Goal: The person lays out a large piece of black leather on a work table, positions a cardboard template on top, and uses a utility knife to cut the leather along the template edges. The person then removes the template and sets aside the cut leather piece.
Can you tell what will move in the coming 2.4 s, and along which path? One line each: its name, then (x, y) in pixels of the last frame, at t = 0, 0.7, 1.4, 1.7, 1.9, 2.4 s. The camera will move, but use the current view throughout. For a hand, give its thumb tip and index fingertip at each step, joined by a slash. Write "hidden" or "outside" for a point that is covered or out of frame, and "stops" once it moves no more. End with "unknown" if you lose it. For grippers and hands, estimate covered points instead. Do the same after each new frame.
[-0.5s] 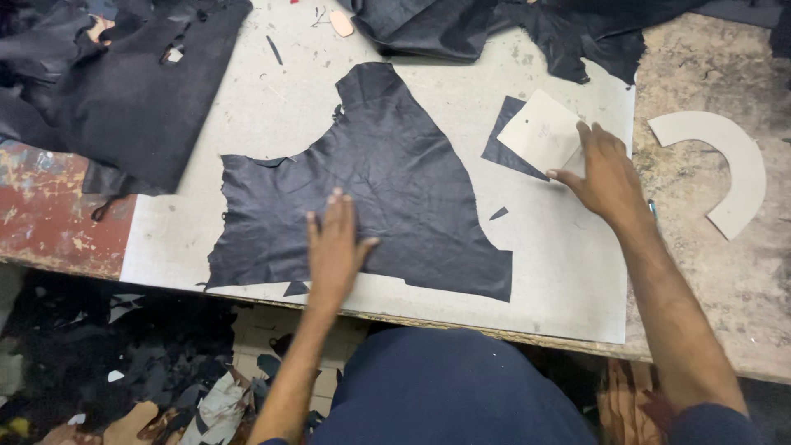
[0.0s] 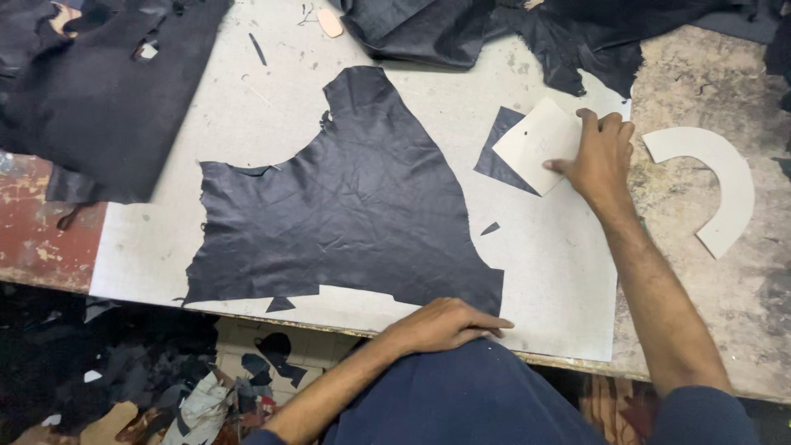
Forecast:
square cream cardboard template: (539, 146) (439, 272) (429, 263) stops
left hand: (482, 334)/(505, 318) (415, 314)/(427, 263) (392, 302)/(409, 245) (386, 282)/(408, 241) (388, 291)/(407, 244) (391, 305)/(412, 248)
right hand: (550, 160)/(583, 116) (472, 260)/(482, 240) (470, 318)/(465, 292) stops

